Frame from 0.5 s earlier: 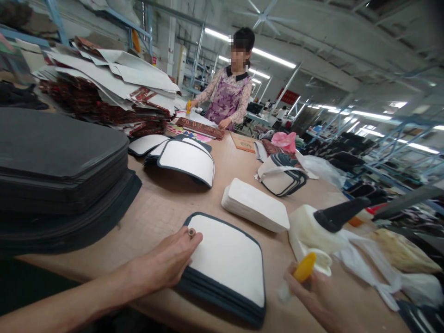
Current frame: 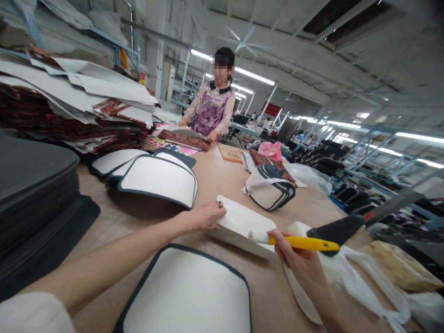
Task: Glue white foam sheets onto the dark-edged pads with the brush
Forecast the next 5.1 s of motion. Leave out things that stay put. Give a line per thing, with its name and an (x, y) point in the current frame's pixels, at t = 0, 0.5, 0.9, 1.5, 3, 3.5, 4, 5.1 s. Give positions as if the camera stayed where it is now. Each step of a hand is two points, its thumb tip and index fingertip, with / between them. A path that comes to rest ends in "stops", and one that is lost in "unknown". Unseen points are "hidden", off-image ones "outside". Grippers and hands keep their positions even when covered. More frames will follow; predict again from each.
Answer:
yellow-handled glue brush: (295, 242) (294, 327) outside (278, 248) hidden hidden hidden outside
white foam sheet: (246, 222) (246, 222) (246, 222) (247, 221) (205, 322) (203, 315) (206, 315) (203, 311)
left hand: (218, 228)/(224, 218) (218, 240)/(227, 240) (203, 277)/(219, 288) (225, 229)/(233, 213) (148, 300)/(167, 274) (148, 301)/(168, 285) (150, 302)/(166, 287) (155, 291)/(168, 279)
right hand: (274, 233)/(269, 236) (257, 311)/(252, 326) (269, 329)/outside (270, 248)/(262, 233) unknown

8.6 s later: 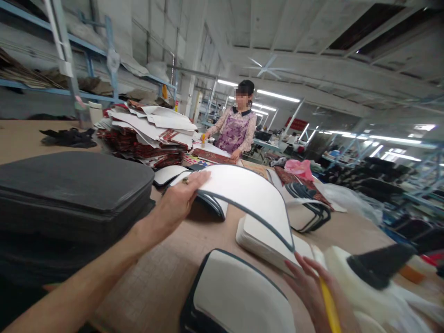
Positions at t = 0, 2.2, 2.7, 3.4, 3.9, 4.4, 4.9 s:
yellow-handled glue brush: (327, 298) outside outside (337, 226) (273, 204) (323, 227) (323, 240)
white foam sheet: (243, 192) (209, 186) stops
dark-edged pad: (243, 196) (208, 188) stops
right hand: (309, 283)/(306, 260) outside outside (321, 219)/(316, 222) (267, 201)/(267, 207) (309, 221)/(310, 230) (311, 235)/(312, 242)

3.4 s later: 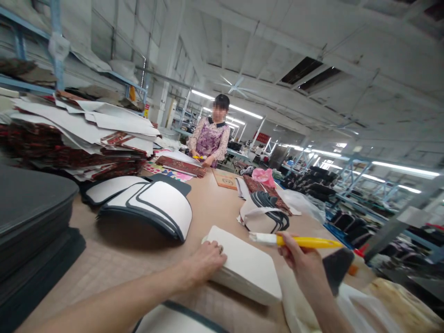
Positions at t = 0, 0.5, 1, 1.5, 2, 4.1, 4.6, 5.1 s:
yellow-handled glue brush: (295, 241) (237, 219) (284, 240) (284, 256) (275, 237) hidden hidden outside
white foam sheet: (244, 262) (244, 262) (244, 262) (244, 262) (244, 262) outside outside outside
left hand: (217, 266)/(223, 265) (218, 268)/(221, 264) (208, 251)/(220, 251) (210, 253)/(217, 245) (206, 256)/(209, 252) outside outside outside
right hand: (280, 235)/(276, 237) (230, 216)/(231, 223) (271, 235)/(273, 244) (273, 252)/(275, 259) (268, 235)/(271, 243) unknown

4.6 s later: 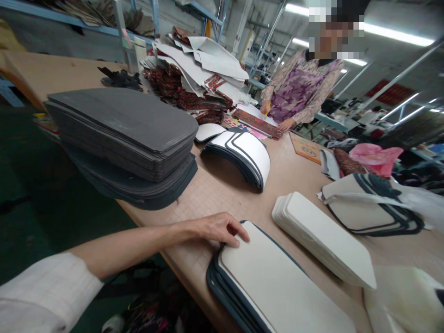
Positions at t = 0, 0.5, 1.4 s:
white foam sheet: (281, 287) (278, 295) (271, 281)
left hand: (237, 248)/(250, 245) (234, 250)/(249, 247) (240, 240)/(247, 232)

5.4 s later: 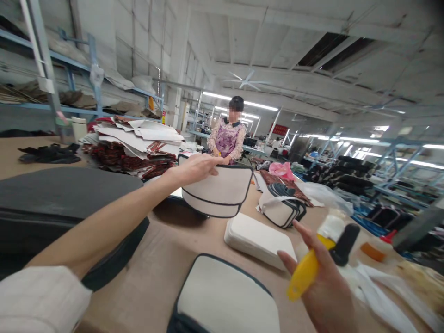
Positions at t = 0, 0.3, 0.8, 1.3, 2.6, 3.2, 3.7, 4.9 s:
yellow-handled glue brush: (314, 259) (290, 241) (316, 299) (314, 310) (265, 216) (294, 221) (300, 230) (283, 276)
dark-edged pad: (212, 203) (202, 184) (209, 188) stops
dark-edged pad: (219, 183) (208, 165) (245, 284) (224, 301) (224, 271) stops
left hand: (213, 173)/(217, 171) (211, 159)/(214, 155) (219, 240)/(232, 227) (227, 266)/(231, 258) (230, 226)/(236, 230) (231, 223)/(236, 229) (231, 224)/(238, 227) (198, 318)/(211, 319)
right hand: (282, 252)/(295, 227) (266, 236)/(278, 216) (291, 276)/(302, 265) (299, 286)/(306, 269) (262, 216)/(264, 222) (284, 216)/(290, 223) (289, 225)/(292, 231) (270, 275)/(273, 284)

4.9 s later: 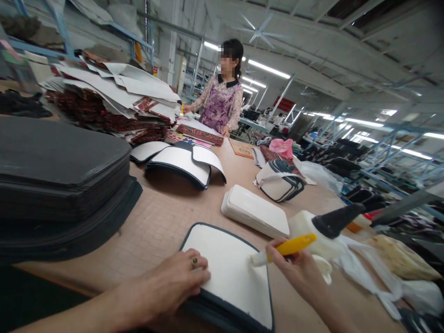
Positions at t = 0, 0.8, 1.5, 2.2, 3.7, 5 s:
yellow-handled glue brush: (283, 250) (303, 291) (280, 216) (288, 218) outside hidden
white foam sheet: (258, 209) (258, 209) (258, 209) (261, 199) (274, 236) (238, 268)
left hand: (194, 284)/(207, 285) (177, 260)/(192, 268) (240, 197)/(240, 184) (245, 179)/(252, 174) (288, 179)/(289, 186) (187, 255)/(189, 242)
right hand: (270, 248)/(271, 255) (285, 291)/(289, 297) (269, 220)/(268, 208) (282, 219)/(275, 211) (365, 246)/(379, 203) unknown

